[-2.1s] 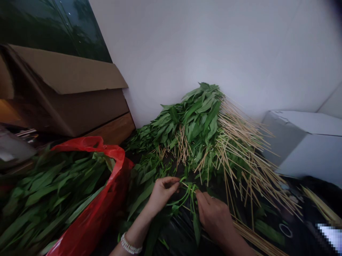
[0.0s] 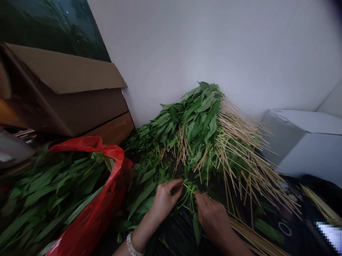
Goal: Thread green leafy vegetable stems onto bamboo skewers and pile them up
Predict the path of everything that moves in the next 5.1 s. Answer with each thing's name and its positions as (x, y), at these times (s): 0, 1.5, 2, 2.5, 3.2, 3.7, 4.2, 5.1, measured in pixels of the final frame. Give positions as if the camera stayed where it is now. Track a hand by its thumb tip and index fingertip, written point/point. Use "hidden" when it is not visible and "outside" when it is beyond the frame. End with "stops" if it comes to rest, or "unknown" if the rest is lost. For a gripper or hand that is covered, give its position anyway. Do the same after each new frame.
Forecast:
green leafy stem: (179, 188) (173, 183) (175, 186) (175, 187) (176, 189) (178, 192) hidden hidden
left hand: (181, 188)/(185, 182) (176, 180)/(177, 178) (180, 183)/(181, 182) (180, 184)/(181, 184) (182, 187)/(181, 187) (182, 188)/(183, 186) (179, 170)/(175, 168) (185, 176)/(183, 173)

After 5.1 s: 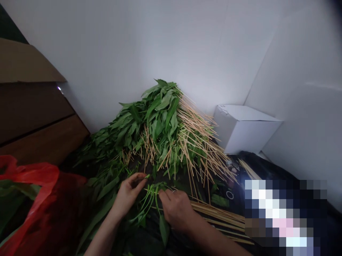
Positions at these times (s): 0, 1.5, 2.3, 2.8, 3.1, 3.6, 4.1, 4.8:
bamboo skewer with leafy greens: (155, 189) (157, 186) (158, 185) (158, 186) (158, 186) (156, 188) (156, 189) (149, 201)
green leafy stem: (144, 181) (144, 187) (148, 187) (147, 188) (147, 190) (145, 192) (147, 192) hidden
left hand: (150, 180)/(149, 177) (148, 186)/(150, 182) (150, 187)/(151, 181) (150, 186)/(151, 185) (150, 188)/(153, 186) (149, 186)/(149, 186) (148, 188)/(150, 190) (130, 175)/(130, 173)
right hand: (165, 202)/(159, 194) (171, 198)/(162, 189) (169, 198)/(162, 188) (169, 198)/(162, 188) (171, 198)/(162, 189) (169, 199)/(159, 191) (168, 200)/(159, 192) (162, 208)/(154, 204)

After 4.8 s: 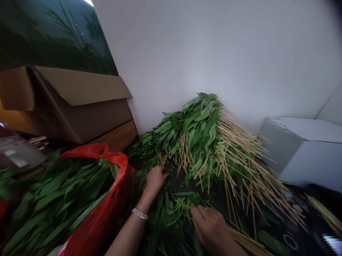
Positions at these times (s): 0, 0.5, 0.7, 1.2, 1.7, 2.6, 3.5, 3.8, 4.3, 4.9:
bamboo skewer with leafy greens: (185, 203) (190, 194) (190, 193) (191, 191) (191, 191) (189, 193) (188, 195) (188, 194) (188, 193) (189, 196)
green leafy stem: hidden (173, 185) (176, 189) (180, 192) (178, 191) (179, 194) (179, 194) (179, 194) (178, 193) (181, 197)
left hand: (167, 174)/(166, 171) (176, 177)/(176, 175) (180, 183)/(179, 181) (185, 190)/(185, 186) (183, 186)/(183, 185) (182, 190)/(182, 189) (186, 197)/(188, 195) (184, 193)/(183, 193) (182, 188)/(183, 186) (186, 193)/(185, 192)
right hand: (197, 215)/(189, 207) (201, 207)/(194, 200) (202, 207)/(194, 197) (205, 207)/(195, 195) (203, 205)/(195, 197) (204, 210)/(194, 198) (203, 209)/(193, 202) (202, 209)/(193, 202) (202, 207)/(193, 199) (202, 210)/(192, 202)

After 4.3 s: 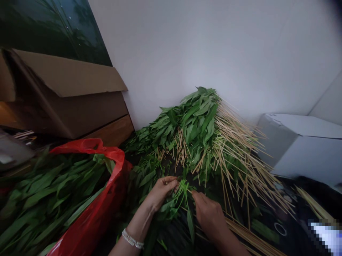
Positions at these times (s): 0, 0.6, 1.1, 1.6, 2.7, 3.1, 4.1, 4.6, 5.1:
green leafy stem: hidden hidden hidden hidden (175, 178) (175, 180) (174, 186) stops
left hand: (180, 183)/(181, 181) (184, 187)/(182, 187) (170, 158)/(169, 159) (172, 156)/(171, 152) (178, 173)/(176, 167) (180, 176)/(178, 169) (175, 180)/(176, 176) (176, 180)/(177, 178) (177, 180)/(179, 179)

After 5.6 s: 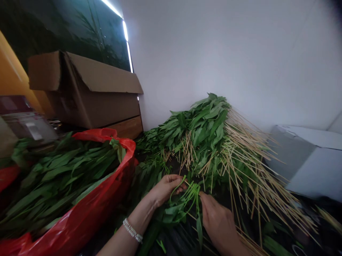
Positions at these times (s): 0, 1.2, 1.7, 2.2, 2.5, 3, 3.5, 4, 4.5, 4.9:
bamboo skewer with leafy greens: (195, 189) (193, 190) (191, 194) (191, 194) (193, 189) stops
green leafy stem: hidden hidden (168, 178) (171, 174) (175, 177) (177, 180) (180, 182) stops
left hand: (184, 178)/(187, 182) (187, 180)/(187, 185) (172, 178)/(173, 175) (175, 172)/(171, 170) (180, 176)/(176, 173) (182, 178)/(176, 175) (184, 182)/(184, 178) (184, 182)/(184, 177) (184, 182)/(183, 177) (183, 179)/(183, 180)
right hand: (206, 202)/(198, 195) (206, 204)/(196, 196) (200, 206)/(195, 206) (200, 204)/(195, 203) (203, 201)/(197, 196) stops

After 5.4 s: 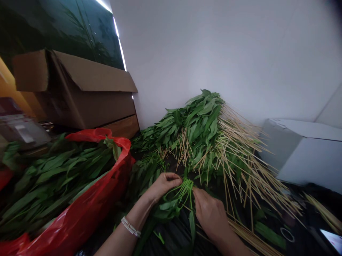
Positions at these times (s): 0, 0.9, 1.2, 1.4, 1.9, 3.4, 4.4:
green leafy stem: (178, 184) (175, 177) (176, 178) (175, 179) (175, 178) hidden hidden
left hand: (182, 181)/(183, 180) (179, 174)/(179, 174) (180, 175)/(180, 175) (179, 174)/(179, 173) (179, 175)/(179, 173) (164, 161)/(168, 163) (170, 179)/(172, 176)
right hand: (200, 196)/(192, 192) (199, 194)/(193, 189) (199, 193)/(193, 189) (199, 193)/(193, 189) (200, 193)/(193, 189) (195, 198)/(193, 204) (193, 200)/(191, 206)

